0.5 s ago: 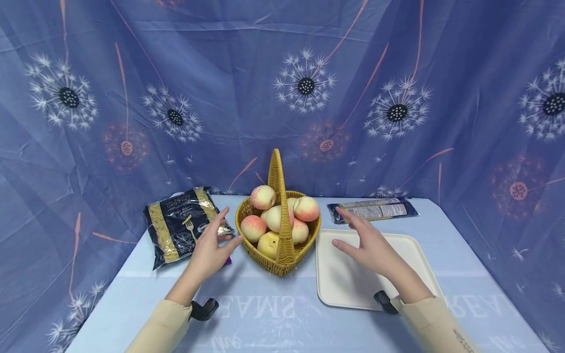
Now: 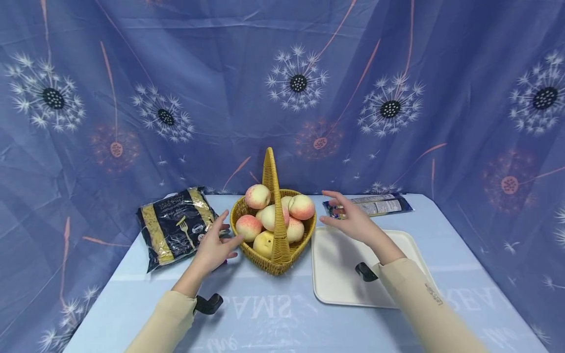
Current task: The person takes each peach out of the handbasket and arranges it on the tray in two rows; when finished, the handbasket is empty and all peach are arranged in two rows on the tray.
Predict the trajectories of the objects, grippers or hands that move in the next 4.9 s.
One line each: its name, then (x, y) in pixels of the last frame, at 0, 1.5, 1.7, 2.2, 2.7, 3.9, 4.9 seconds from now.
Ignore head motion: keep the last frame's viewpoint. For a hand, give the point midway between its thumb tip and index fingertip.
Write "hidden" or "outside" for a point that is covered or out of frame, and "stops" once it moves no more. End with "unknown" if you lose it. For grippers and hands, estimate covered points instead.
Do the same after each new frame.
pink and cream peach: (301, 207) (302, 207) (302, 206) (303, 205) (314, 200) (337, 223) (334, 231)
right hand: (322, 205) (297, 202) (295, 202) (297, 201) (310, 196) (334, 220) (331, 227)

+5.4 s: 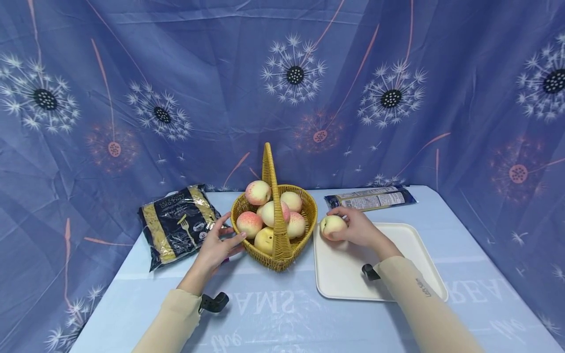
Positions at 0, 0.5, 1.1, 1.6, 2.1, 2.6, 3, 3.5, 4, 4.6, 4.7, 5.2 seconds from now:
right hand: (329, 227) (329, 232) (332, 226) (332, 225) (332, 223) (333, 216) (327, 208) (309, 201) (284, 200) (271, 208) stops

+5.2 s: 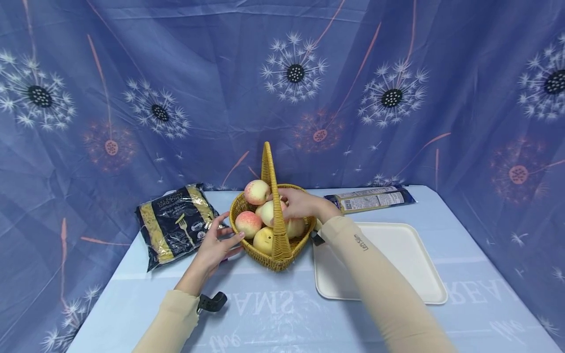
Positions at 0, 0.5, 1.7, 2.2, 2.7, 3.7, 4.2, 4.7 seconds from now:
pink and cream peach: (274, 213) (284, 207) (338, 204) (352, 211) (360, 221) (356, 227) stops
right hand: (269, 210) (279, 207) (335, 203) (351, 210) (359, 219) (353, 225) stops

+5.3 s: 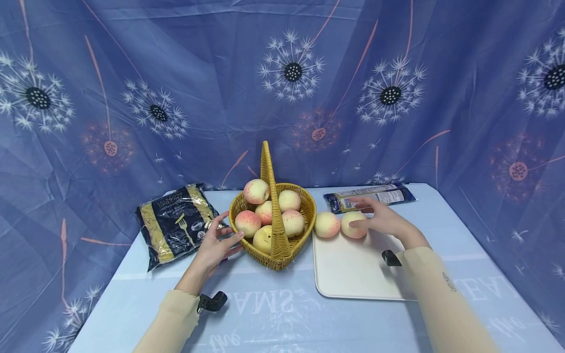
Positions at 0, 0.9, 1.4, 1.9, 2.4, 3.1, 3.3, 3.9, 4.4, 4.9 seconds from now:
pink and cream peach: (256, 191) (256, 191) (256, 191) (256, 191) (256, 192) (258, 192) (258, 193) (276, 191) (298, 189) (323, 189)
right hand: (351, 212) (291, 184) (262, 184) (253, 189) (251, 189) (253, 191) (255, 191) (273, 188) (296, 187) (323, 188)

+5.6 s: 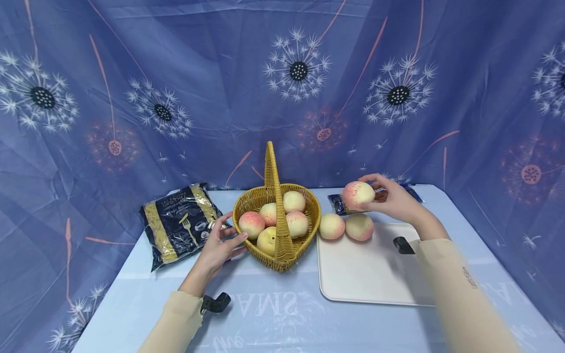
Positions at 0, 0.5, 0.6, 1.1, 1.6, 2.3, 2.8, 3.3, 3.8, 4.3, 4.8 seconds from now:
pink and cream peach: (358, 195) (379, 198) (383, 199) (396, 213) (394, 227) (389, 229) stops
right hand: (361, 194) (383, 198) (388, 199) (400, 213) (398, 225) (392, 230) stops

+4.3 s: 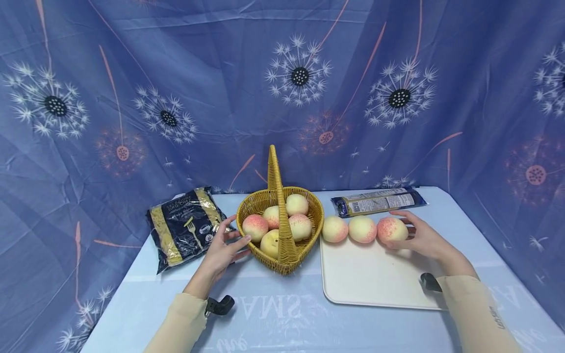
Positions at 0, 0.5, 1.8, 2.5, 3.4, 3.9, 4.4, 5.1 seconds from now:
right hand: (391, 229) (393, 230) (340, 189) (294, 213) (295, 231) stops

